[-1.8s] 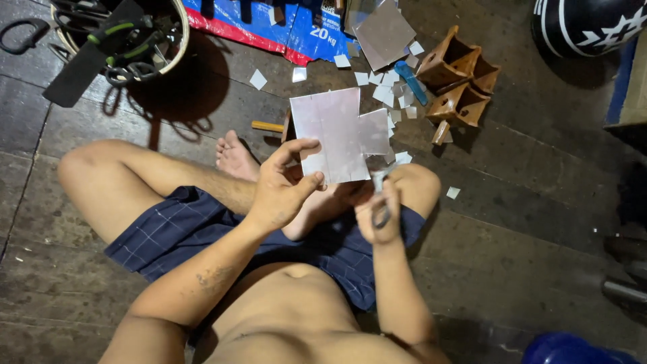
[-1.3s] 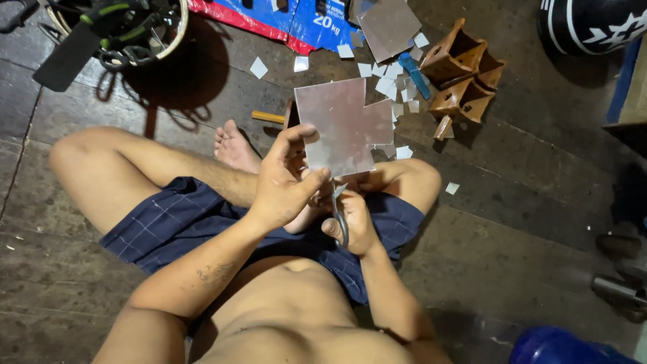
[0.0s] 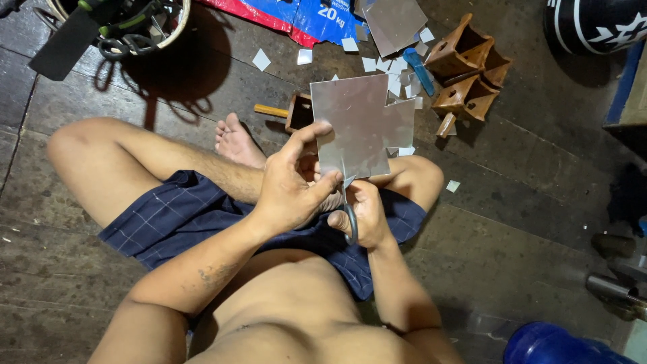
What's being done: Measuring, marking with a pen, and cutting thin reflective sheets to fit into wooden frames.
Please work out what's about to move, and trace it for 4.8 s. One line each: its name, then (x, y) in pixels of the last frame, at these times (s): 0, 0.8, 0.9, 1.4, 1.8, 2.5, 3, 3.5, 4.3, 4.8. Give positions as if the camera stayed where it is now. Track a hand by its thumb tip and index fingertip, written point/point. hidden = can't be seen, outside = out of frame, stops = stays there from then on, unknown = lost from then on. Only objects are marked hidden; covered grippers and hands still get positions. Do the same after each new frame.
notched reflective silver sheet: (352, 127) (353, 121) (351, 119) (351, 117) (349, 119) (328, 112) (335, 118) (335, 119) (342, 121) (346, 119)
left hand: (337, 175)/(327, 127) (338, 174)/(326, 121) (339, 172)/(325, 119) (339, 172)/(324, 121) (339, 174)/(322, 121) (324, 146)/(312, 119) (332, 164)/(319, 133) (335, 170)/(320, 139) (341, 173)/(328, 140) (342, 173)/(329, 138)
right hand: (320, 219)/(318, 190) (313, 220)/(321, 198) (312, 219)/(321, 199) (307, 216)/(324, 205) (308, 214)/(326, 204) (316, 243)/(321, 208) (320, 211)/(322, 188) (317, 218)/(318, 188) (318, 222)/(322, 198) (313, 215)/(321, 190)

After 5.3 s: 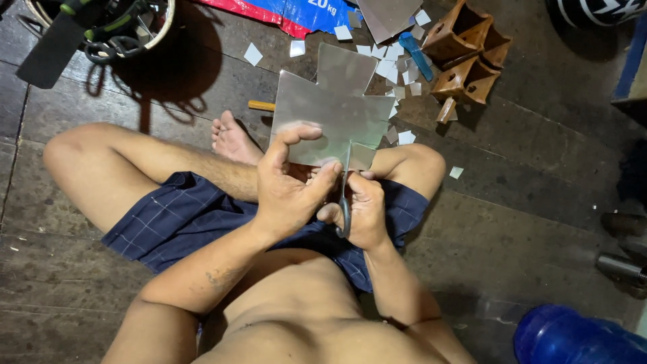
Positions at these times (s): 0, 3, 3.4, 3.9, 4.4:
notched reflective silver sheet: (332, 113) (310, 101) (317, 94) (340, 111) (338, 108)
dark-handled scissors: (344, 192) hidden (334, 205) (329, 190) (327, 185)
left hand: (333, 169)/(315, 134) (297, 135)/(261, 92) (296, 134)/(264, 100) (315, 158)/(288, 109) (314, 160)/(289, 105)

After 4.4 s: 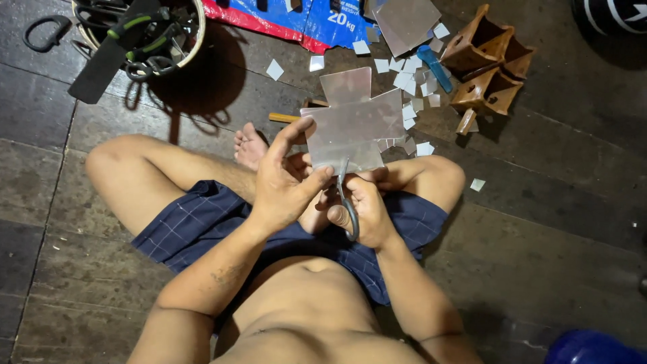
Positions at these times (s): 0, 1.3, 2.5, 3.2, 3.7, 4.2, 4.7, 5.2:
notched reflective silver sheet: (354, 122) (360, 125) (362, 125) (358, 126) (350, 126) (332, 119) stops
left hand: (331, 173)/(307, 121) (334, 175)/(312, 123) (342, 176)/(314, 122) (337, 178)/(309, 125) (330, 155)/(307, 113) (325, 156)/(308, 119) (331, 161)/(314, 127) (334, 157)/(315, 126)
right hand: (321, 211)/(321, 197) (329, 216)/(322, 193) (324, 223)/(323, 183) (315, 217)/(331, 208) (311, 224)/(327, 205) (315, 215)/(320, 193) (316, 214)/(320, 191) (319, 211)/(328, 194)

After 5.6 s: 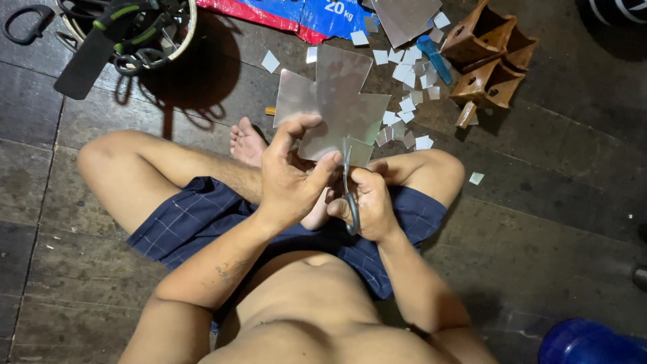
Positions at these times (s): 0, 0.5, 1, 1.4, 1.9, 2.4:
notched reflective silver sheet: (334, 109) (336, 109) (333, 110) (333, 110) (331, 117) (342, 129)
left hand: (337, 152)/(316, 116) (338, 154)/(317, 118) (336, 156)/(315, 119) (337, 156)/(314, 118) (332, 157)/(312, 122) (329, 154)/(316, 130)
right hand: (315, 206)/(326, 189) (317, 210)/(327, 189) (313, 211)/(327, 191) (313, 210)/(328, 193) (311, 201)/(324, 180) (332, 168)/(356, 183)

